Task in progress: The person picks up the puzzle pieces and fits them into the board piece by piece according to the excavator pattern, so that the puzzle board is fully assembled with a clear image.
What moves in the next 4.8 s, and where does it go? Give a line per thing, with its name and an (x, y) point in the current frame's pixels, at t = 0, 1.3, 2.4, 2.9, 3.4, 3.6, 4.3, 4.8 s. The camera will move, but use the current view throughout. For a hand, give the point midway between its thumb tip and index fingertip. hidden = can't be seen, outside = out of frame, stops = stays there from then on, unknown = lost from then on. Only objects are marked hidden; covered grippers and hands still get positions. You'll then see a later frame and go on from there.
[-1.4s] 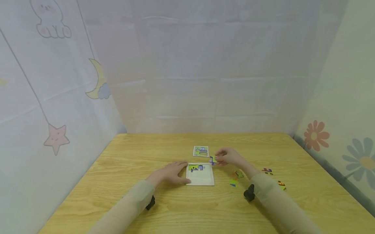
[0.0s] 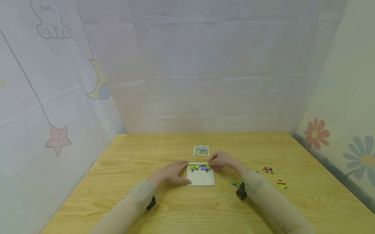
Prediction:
right hand: (204, 165) (206, 163) (224, 161) (229, 164) (232, 167) (233, 168) (234, 173) (233, 172)

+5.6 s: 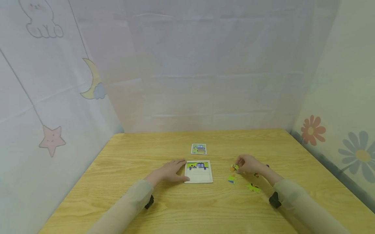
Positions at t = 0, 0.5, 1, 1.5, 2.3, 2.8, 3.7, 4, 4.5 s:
green and orange edge puzzle piece: (235, 168) (234, 165) (231, 161) (223, 156) (209, 161) (204, 165) (196, 169) (195, 170) (192, 170)
right hand: (231, 169) (231, 164) (229, 159) (222, 157) (208, 159) (202, 162) (194, 166) (192, 165) (189, 168)

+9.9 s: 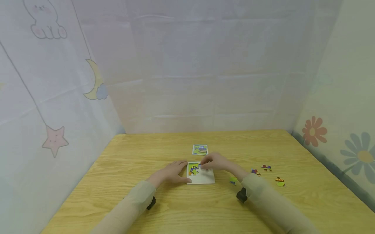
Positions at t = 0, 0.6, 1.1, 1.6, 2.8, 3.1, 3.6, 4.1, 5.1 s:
right hand: (196, 167) (210, 159) (222, 157) (233, 159) (247, 163) (247, 167) (250, 173) (250, 175) (250, 169)

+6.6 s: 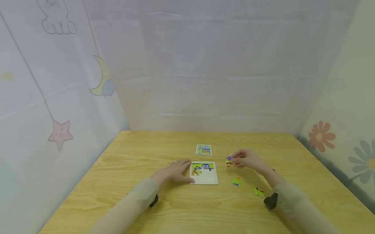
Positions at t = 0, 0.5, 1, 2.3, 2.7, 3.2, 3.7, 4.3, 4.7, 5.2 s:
purple, yellow and red center puzzle piece: (230, 161) (219, 161) (211, 165) (203, 171) stops
right hand: (227, 159) (216, 160) (208, 163) (200, 170) stops

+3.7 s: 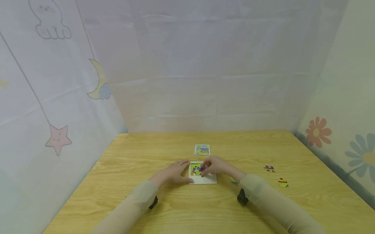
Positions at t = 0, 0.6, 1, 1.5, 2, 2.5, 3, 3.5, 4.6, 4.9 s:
right hand: (196, 172) (196, 173) (196, 173) (197, 172) (198, 173) (200, 170) (209, 163) (221, 158) (252, 159) (257, 160)

